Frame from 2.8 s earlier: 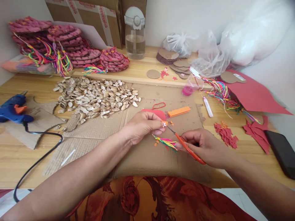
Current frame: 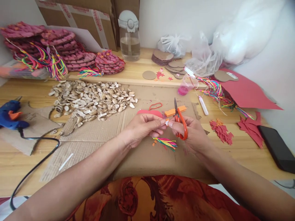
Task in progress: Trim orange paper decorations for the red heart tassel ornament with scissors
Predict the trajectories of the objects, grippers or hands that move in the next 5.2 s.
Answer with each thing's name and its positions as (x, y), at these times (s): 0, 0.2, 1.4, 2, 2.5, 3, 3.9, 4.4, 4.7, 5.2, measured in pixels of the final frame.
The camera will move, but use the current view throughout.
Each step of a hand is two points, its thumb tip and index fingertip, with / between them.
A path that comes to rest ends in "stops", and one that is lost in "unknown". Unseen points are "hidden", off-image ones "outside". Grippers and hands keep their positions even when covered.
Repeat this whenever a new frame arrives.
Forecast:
orange-handled scissors: (179, 118) (179, 119) (180, 131) (184, 141) (183, 142) (183, 142) (183, 142) (182, 141) (181, 142) (179, 141)
small orange paper piece with star template: (167, 122) (166, 121) (162, 123) (162, 126) (161, 127) stops
left hand: (167, 121)/(166, 125) (167, 123)/(165, 124) (165, 123)/(161, 125) (164, 127)/(161, 127) (162, 127)/(160, 127) (162, 127)/(160, 127) (161, 128)/(159, 128) (161, 126)/(159, 126) stops
right hand: (168, 124)/(171, 125) (167, 123)/(170, 125) (173, 135)/(174, 142) (178, 150)/(186, 153) (175, 147)/(182, 153) (176, 148)/(182, 153) (176, 145)/(185, 151) (175, 143)/(184, 151) (176, 145)/(183, 151) (174, 147)/(186, 151)

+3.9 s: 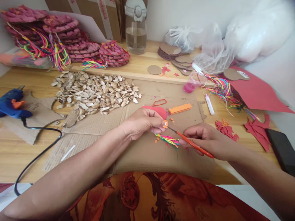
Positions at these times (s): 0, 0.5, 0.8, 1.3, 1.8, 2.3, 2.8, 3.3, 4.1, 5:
orange-handled scissors: (187, 141) (186, 140) (185, 140) (183, 140) (178, 120) (177, 120) (178, 119) (186, 121) (187, 141) (185, 141)
small orange paper piece with star template: (165, 124) (165, 123) (164, 123) (164, 122) (165, 120) (167, 122) (168, 121) (168, 118) (166, 120) (165, 121)
left hand: (165, 125)/(163, 125) (165, 123)/(163, 123) (165, 123)/(163, 123) (165, 122)/(162, 122) (167, 120)/(163, 121) (168, 124)/(166, 125) (170, 122)/(167, 122) (169, 118)/(165, 118) (169, 121)/(166, 123) (168, 122)/(165, 123)
right hand: (180, 143)/(188, 150) (179, 142)/(187, 150) (180, 144)/(187, 150) (178, 145)/(190, 150) (167, 126)/(168, 125) (166, 128)/(171, 128) (168, 126)/(172, 129) (175, 126)/(178, 128) (178, 147)/(190, 151) (176, 146)/(184, 152)

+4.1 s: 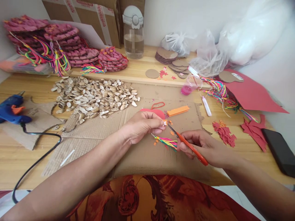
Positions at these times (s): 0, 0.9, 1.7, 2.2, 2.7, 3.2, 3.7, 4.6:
orange-handled scissors: (185, 143) (183, 143) (182, 144) (181, 143) (181, 143) (180, 143) (184, 145) (192, 144)
small orange paper piece with star template: (165, 123) (164, 124) (164, 124) (163, 124) (163, 125) (163, 125) (163, 123) (166, 138)
left hand: (168, 124)/(165, 125) (166, 124)/(164, 126) (167, 125)/(164, 127) (167, 125)/(163, 127) (166, 125)/(163, 127) (165, 126)/(163, 127) (166, 123)/(162, 124) (165, 142)/(165, 139)
right hand: (177, 149)/(188, 152) (175, 148)/(183, 153) (174, 148)/(186, 153) (174, 148)/(187, 154) (176, 146)/(191, 153) (176, 148)/(194, 152) (177, 150)/(191, 154) (189, 150)/(201, 154)

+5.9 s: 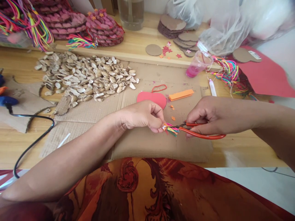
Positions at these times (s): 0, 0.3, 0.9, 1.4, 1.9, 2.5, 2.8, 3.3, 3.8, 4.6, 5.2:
orange-handled scissors: (190, 130) (190, 129) (193, 124) (180, 111) (178, 114) (184, 135) (188, 142) (196, 155) (204, 174) (230, 195) (220, 163)
small orange paper piece with star template: (165, 127) (164, 126) (166, 117) (167, 119) (166, 122) (171, 108) (176, 111) (184, 120) (192, 140) (200, 153) (193, 130)
left hand: (162, 128)/(165, 128) (162, 128)/(164, 127) (165, 119)/(164, 119) (164, 120)/(164, 120) (162, 123)/(164, 122) (175, 109)/(168, 110) (182, 114)/(171, 113) (193, 125)/(176, 122) (201, 144)/(183, 139) (212, 159)/(195, 151) (197, 132)/(189, 131)
right hand: (193, 130)/(211, 127) (191, 129)/(211, 132) (189, 134)/(201, 134) (170, 123)/(170, 120) (168, 124)/(170, 121) (176, 140)/(184, 146) (178, 145)/(193, 154) (188, 155)/(202, 167) (196, 175)/(209, 187) (216, 201)/(226, 206) (210, 170)/(219, 176)

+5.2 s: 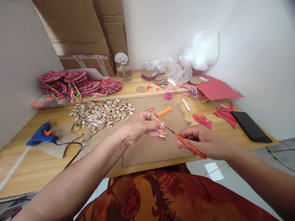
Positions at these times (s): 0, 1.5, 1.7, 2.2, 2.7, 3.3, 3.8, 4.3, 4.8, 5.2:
orange-handled scissors: (184, 141) (176, 135) (176, 135) (176, 134) (175, 134) (181, 136) (181, 137) (180, 137) (180, 135) (180, 121)
small orange paper piece with star template: (162, 125) (159, 120) (158, 119) (158, 119) (158, 118) (159, 123) (160, 126) (159, 126) (159, 124) (157, 121)
left hand: (164, 126)/(161, 126) (162, 120)/(158, 122) (161, 120)/(157, 121) (161, 119)/(158, 121) (160, 118)/(158, 120) (161, 123)/(160, 124) (160, 128)/(159, 128) (159, 128)/(158, 127) (159, 125)/(159, 125) (158, 124)/(156, 124)
right hand: (179, 146)/(188, 150) (169, 137)/(175, 144) (170, 136)/(175, 144) (171, 133)/(176, 143) (169, 133)/(179, 143) (175, 141)/(179, 146) (179, 143)/(194, 140) (178, 142)/(192, 141) (178, 139)/(193, 136) (173, 130)/(178, 130)

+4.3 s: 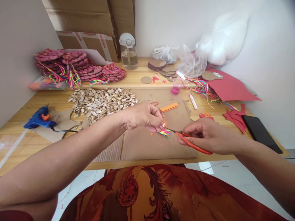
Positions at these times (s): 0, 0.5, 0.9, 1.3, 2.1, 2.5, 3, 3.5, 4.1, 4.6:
orange-handled scissors: (185, 139) (185, 137) (188, 121) (178, 131) (180, 143) (178, 141) (176, 140) (175, 139) stops
small orange paper piece with star template: (164, 125) (164, 122) (162, 119) (162, 114) (162, 120) (162, 118) stops
left hand: (163, 126)/(163, 125) (163, 123)/(163, 123) (163, 122)/(161, 122) (163, 116)/(160, 117) (165, 121)/(159, 121) (164, 119)/(160, 120) (163, 117)/(160, 117) stops
right hand: (183, 144)/(199, 145) (183, 141)/(201, 140) (179, 130)/(184, 131) (170, 135)/(173, 139) (173, 148)/(178, 151) (171, 145)/(182, 148) (169, 142)/(180, 148) (170, 139)/(182, 147) (172, 137)/(184, 145) (174, 137)/(190, 144)

